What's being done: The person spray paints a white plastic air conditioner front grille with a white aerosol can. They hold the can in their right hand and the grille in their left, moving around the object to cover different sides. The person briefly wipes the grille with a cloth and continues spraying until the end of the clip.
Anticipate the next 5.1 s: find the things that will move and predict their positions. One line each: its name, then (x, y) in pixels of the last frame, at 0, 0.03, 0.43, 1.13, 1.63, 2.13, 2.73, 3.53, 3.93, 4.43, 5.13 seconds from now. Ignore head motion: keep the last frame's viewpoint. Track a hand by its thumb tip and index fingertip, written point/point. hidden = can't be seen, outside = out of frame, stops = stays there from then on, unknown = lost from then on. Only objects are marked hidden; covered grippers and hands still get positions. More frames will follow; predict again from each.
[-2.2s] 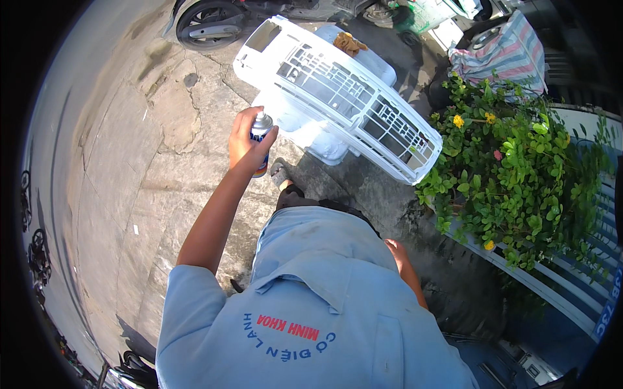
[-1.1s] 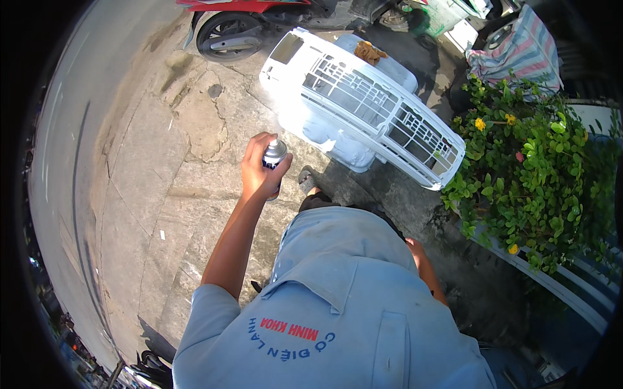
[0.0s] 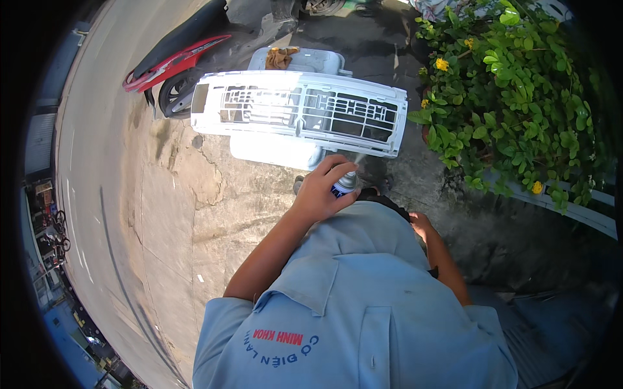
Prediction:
aerosol spray paint can: (344, 185) (341, 181) (310, 162) (299, 155) (309, 148) (199, 137) (180, 168) (161, 138) (216, 199) (181, 282) hidden
left hand: (351, 189)/(350, 164) (354, 188)/(353, 163) (320, 145)/(305, 125) (308, 136)/(291, 120) (322, 155)/(317, 130) (206, 121)/(195, 110) (178, 146)/(166, 142) (160, 116)/(147, 110) (220, 210)/(222, 185) (181, 270)/(177, 266) (136, 218)/(134, 219)
right hand: (405, 215)/(406, 214) (407, 211)/(407, 210) (435, 201)/(433, 202) (441, 184)/(439, 188) (412, 186)/(416, 187) (393, 206)/(397, 206) (392, 199)/(395, 199) (399, 226)/(402, 225) (332, 205)/(337, 206) (254, 192)/(264, 192) (126, 129)/(130, 125)

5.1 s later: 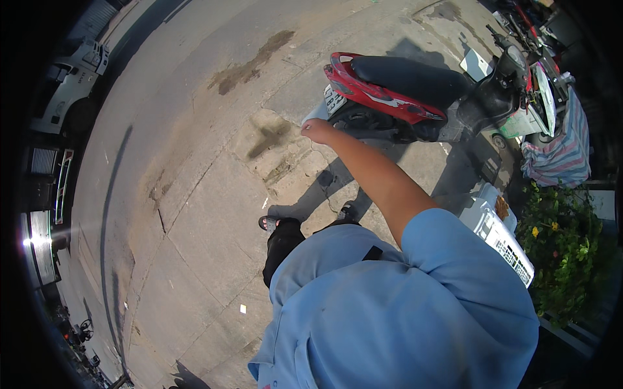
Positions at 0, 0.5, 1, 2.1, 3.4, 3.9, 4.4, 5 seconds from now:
aerosol spray paint can: hidden hidden (236, 97) (302, 26) (261, 214) (249, 232) (310, 252) (337, 229)
white plastic air conditioner grille: (500, 243) (500, 243) (500, 243) (500, 243) (500, 243) (497, 254) (494, 253) (489, 254)
left hand: (261, 270)/(244, 262) (195, 212)/(190, 198) (251, 88)/(247, 72) (317, 18)/(316, 18) (357, 164)/(364, 171) (498, 217)/(496, 216) (475, 235)/(478, 230) (507, 255)/(507, 254)
right hand: (299, 134)/(302, 131) (351, 207)/(358, 211) (316, 192)/(323, 201) (249, 135)/(244, 142) (268, 210)/(269, 227) (260, 237)/(253, 245) (322, 253)/(315, 264) (346, 236)/(335, 244)

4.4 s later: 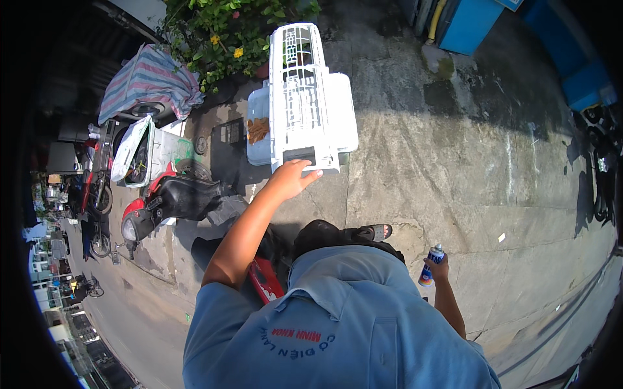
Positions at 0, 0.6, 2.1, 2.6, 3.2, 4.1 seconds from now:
aerosol spray paint can: (431, 265) (403, 271) (355, 303) (343, 309) (337, 309) (347, 300)
left hand: (319, 175)/(307, 164) (299, 101)/(296, 96) (305, 82)/(310, 77) (296, 86)/(303, 75) (295, 86)/(302, 74) (264, 49)/(266, 50)
right hand: (426, 258)/(438, 252) (403, 261)/(415, 261) (363, 295)/(365, 297) (350, 302)/(354, 304) (344, 302)/(348, 305) (353, 291)/(357, 293)

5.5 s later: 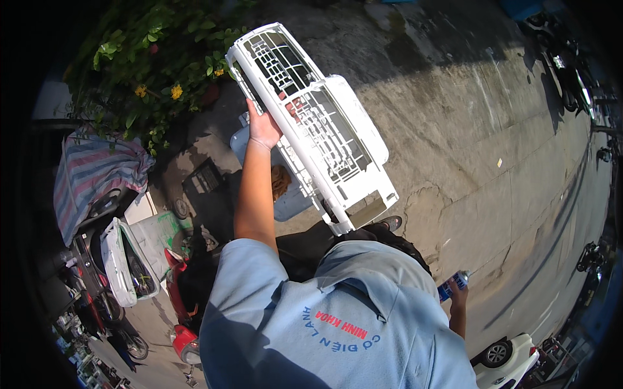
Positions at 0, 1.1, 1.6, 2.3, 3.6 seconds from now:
aerosol spray paint can: (452, 286) (442, 295) (434, 268) (395, 306) (252, 341)
white plastic air conditioner grille: (310, 126) (316, 115) (340, 121) (340, 165) (349, 159)
left hand: (245, 99)/(286, 94) (235, 89)/(290, 80) (239, 77)/(300, 67) (230, 86)/(317, 75) (328, 61)/(364, 101)
right hand: (451, 279)/(454, 276) (441, 289)/(444, 287) (426, 283)/(436, 260) (386, 325)/(379, 290) (214, 347)/(235, 316)

